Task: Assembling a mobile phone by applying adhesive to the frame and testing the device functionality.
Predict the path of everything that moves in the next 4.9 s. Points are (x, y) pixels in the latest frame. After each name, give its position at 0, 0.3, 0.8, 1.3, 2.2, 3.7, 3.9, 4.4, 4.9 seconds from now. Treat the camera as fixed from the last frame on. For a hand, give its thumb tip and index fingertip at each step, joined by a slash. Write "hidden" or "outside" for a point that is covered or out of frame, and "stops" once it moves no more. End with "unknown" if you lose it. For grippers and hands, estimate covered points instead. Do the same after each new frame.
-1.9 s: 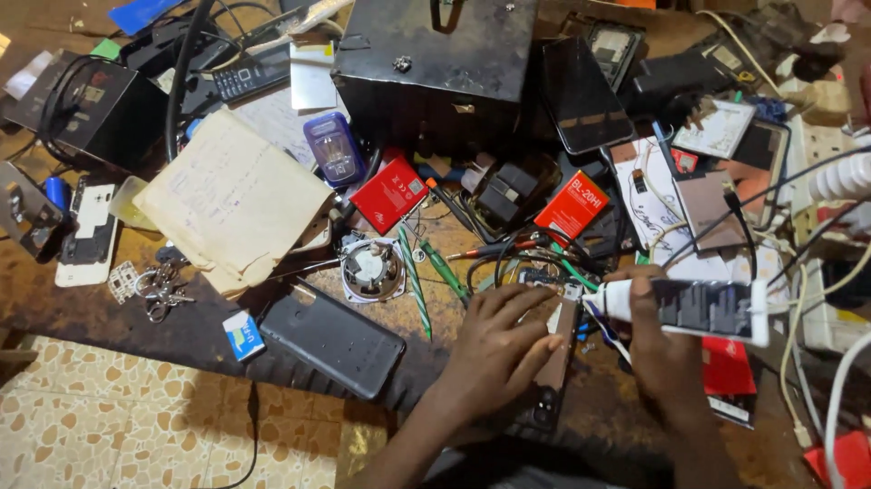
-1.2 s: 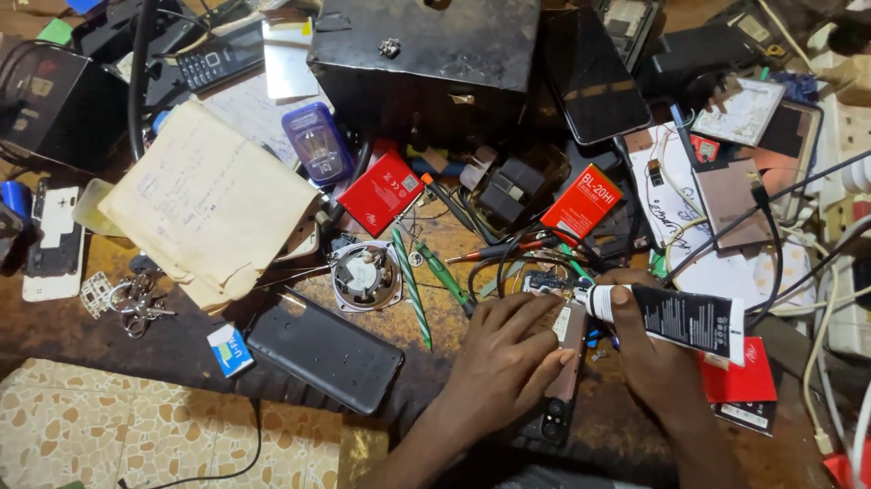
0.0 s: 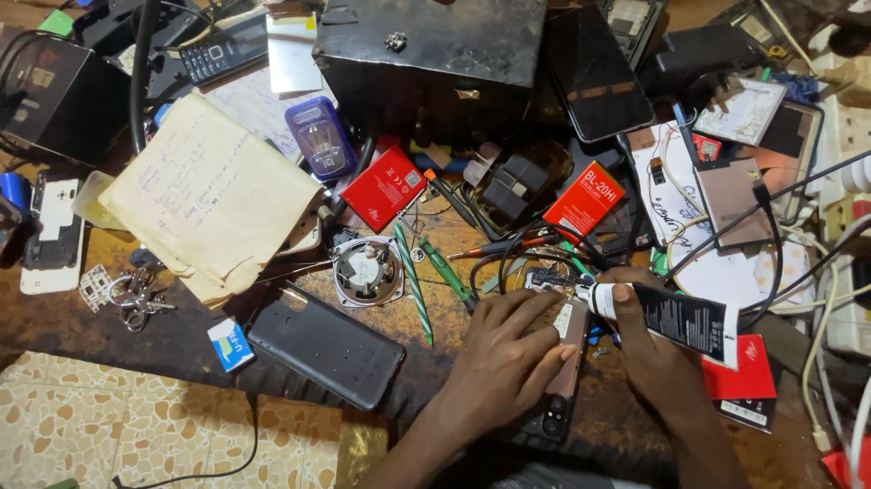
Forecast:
black and white glue tube: (668, 318) (666, 318) (727, 315) (688, 375) (686, 374) (717, 435) (699, 421) (688, 424) (707, 472)
small white glue cap: hidden hidden (529, 347) (614, 417) (630, 413) (587, 442) (583, 445) (576, 463) outside
left hand: (569, 348)/(556, 346) (567, 350)/(553, 347) (540, 339)/(549, 342) (599, 378)/(627, 399) (610, 376)/(626, 389) (601, 402)/(606, 408) (599, 406)/(600, 416) (594, 419)/(595, 425) (597, 447)/(586, 442)
right hand: (620, 290)/(606, 295) (619, 288)/(600, 284) (714, 298)/(655, 296) (681, 351)/(629, 350) (666, 350)/(622, 344) (667, 393)/(625, 370) (662, 383)/(620, 371) (655, 382)/(613, 376) (640, 422)/(616, 394)

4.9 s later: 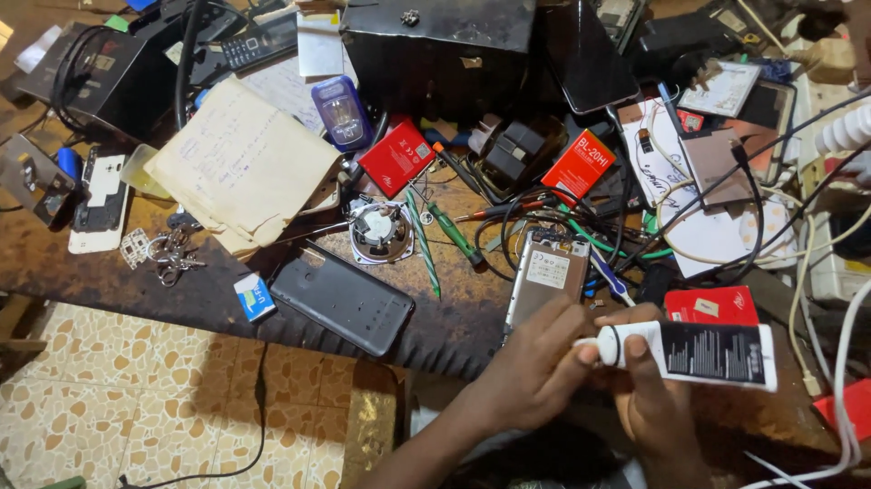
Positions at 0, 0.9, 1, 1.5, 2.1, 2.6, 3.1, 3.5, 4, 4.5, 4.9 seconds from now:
black and white glue tube: (686, 352) (718, 362) (711, 352) (705, 351) (756, 215) (747, 216) stops
smartphone with exposed back: (543, 303) (543, 303) (543, 303) (543, 303) (546, 307) (550, 302) (554, 340) (549, 355) stops
small white glue cap: (584, 346) (609, 361) (612, 358) (594, 355) (701, 261) (693, 270) stops
blue and white toothbrush: (618, 287) (618, 287) (618, 287) (618, 287) (618, 287) (605, 269) (603, 259) (596, 257) stops
left hand: (588, 338)/(581, 351) (613, 364)/(602, 365) (620, 370)/(607, 359) (605, 364)/(590, 355) (548, 281)/(517, 260) (565, 290)/(524, 244) (552, 273)/(553, 260) (533, 267)/(532, 300) (533, 271)/(532, 303) (536, 273)/(534, 305) (537, 274)/(539, 301)
right hand: (631, 342)/(611, 328) (651, 345)/(625, 344) (653, 340)/(627, 340) (634, 342)/(605, 339) (723, 239)/(785, 231) (576, 325)/(593, 294) (584, 301)/(568, 306) (579, 316)/(564, 314) (577, 299)/(571, 306) stops

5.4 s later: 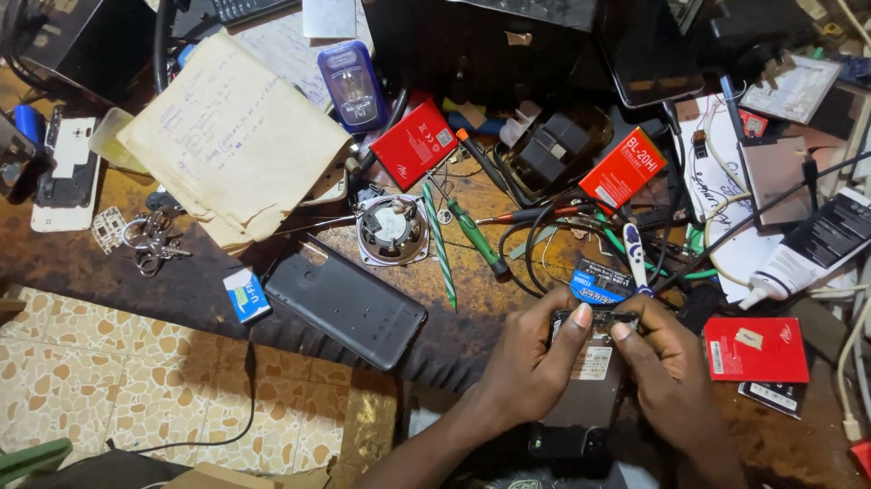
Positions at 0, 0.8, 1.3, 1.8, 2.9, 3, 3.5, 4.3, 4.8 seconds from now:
left hand: (586, 310)/(588, 335) (607, 341)/(600, 336) (607, 334)/(602, 326) (604, 334)/(591, 336) (599, 315)/(599, 331) stops
right hand: (617, 327)/(606, 334) (622, 332)/(624, 353) (624, 329)/(616, 346) (618, 328)/(614, 341) stops

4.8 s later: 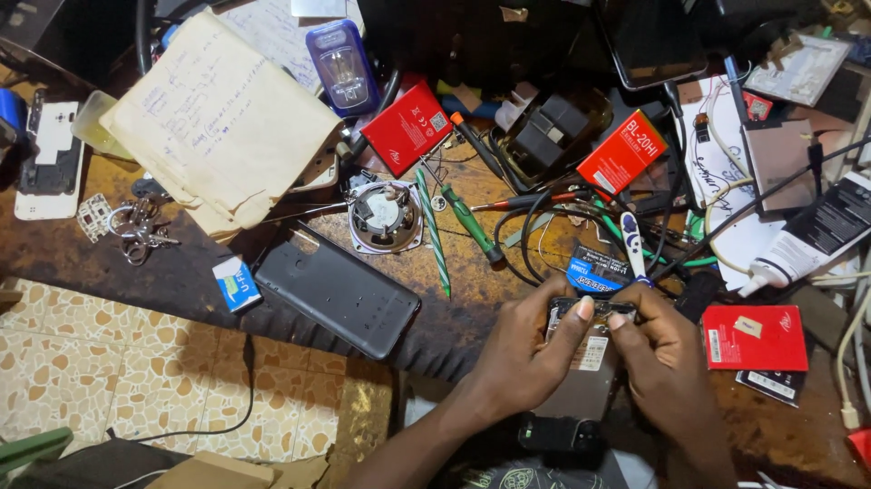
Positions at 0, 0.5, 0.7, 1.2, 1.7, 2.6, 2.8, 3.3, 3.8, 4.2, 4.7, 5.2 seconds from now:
smartphone with exposed back: (574, 375) (576, 380) (577, 379) (572, 384) (571, 387) (566, 386) stops
left hand: (591, 306)/(585, 323) (591, 308)/(578, 327) (592, 305)/(579, 326) (589, 292)/(587, 315) (590, 297)/(581, 322) (582, 297)/(567, 327) (584, 303)/(575, 331) (587, 301)/(584, 326) (589, 306)/(595, 327) (588, 306)/(594, 326) (586, 303)/(579, 330) (569, 299)/(567, 332)
right hand: (612, 317)/(608, 328) (629, 321)/(599, 329) (629, 318)/(599, 330) (620, 314)/(604, 332) (628, 326)/(602, 342) (605, 324)/(595, 330) (606, 325)/(593, 327) (611, 326)/(595, 328) (610, 326)/(600, 337) (624, 329)/(597, 329) (607, 325)/(590, 331) (605, 316)/(592, 337)

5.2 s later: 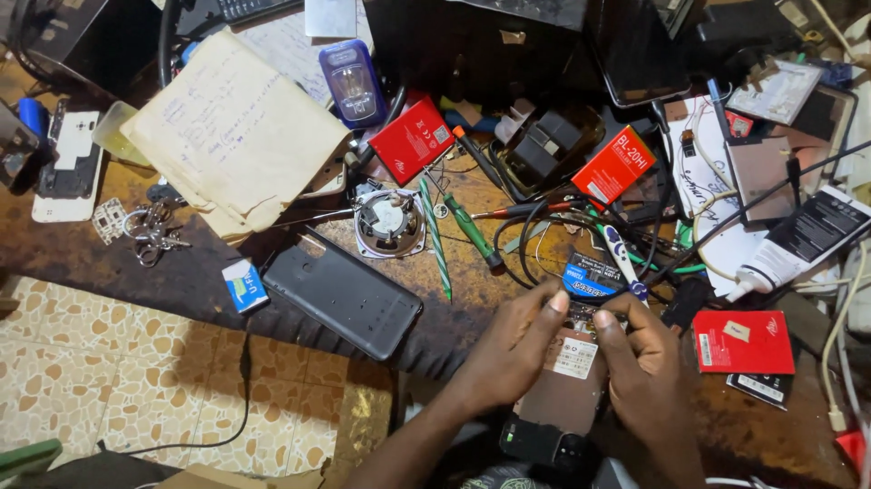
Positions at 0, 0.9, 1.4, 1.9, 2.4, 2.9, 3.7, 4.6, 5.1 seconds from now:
left hand: (565, 296)/(564, 330) (575, 320)/(605, 300) (589, 326)/(598, 324) (590, 329)/(600, 320) (586, 328)/(567, 281) (578, 327)/(592, 314) (579, 327)/(594, 320) (583, 320)/(572, 344) (596, 325)/(596, 329)
right hand: (600, 316)/(588, 338) (613, 319)/(605, 336) (613, 319)/(602, 333) (613, 320)/(602, 336) (612, 320)/(600, 333) (611, 320)/(599, 333) (612, 322)/(601, 335) (608, 323)/(599, 338) (612, 322)/(601, 343)

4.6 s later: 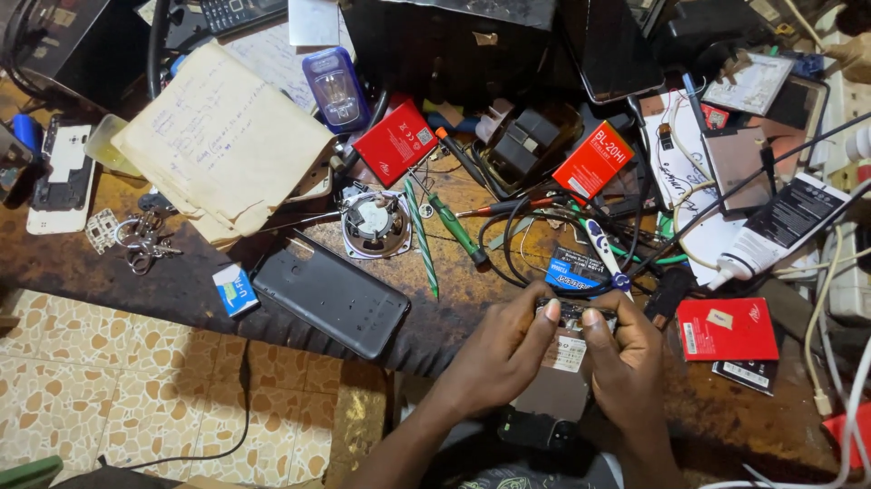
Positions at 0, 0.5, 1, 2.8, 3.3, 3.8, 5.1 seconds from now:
smartphone with exposed back: (555, 374) (554, 377) (553, 377) hidden hidden (605, 479) (548, 392)
left hand: (561, 307)/(553, 332) (573, 311)/(576, 317) (570, 307)/(574, 315) unknown

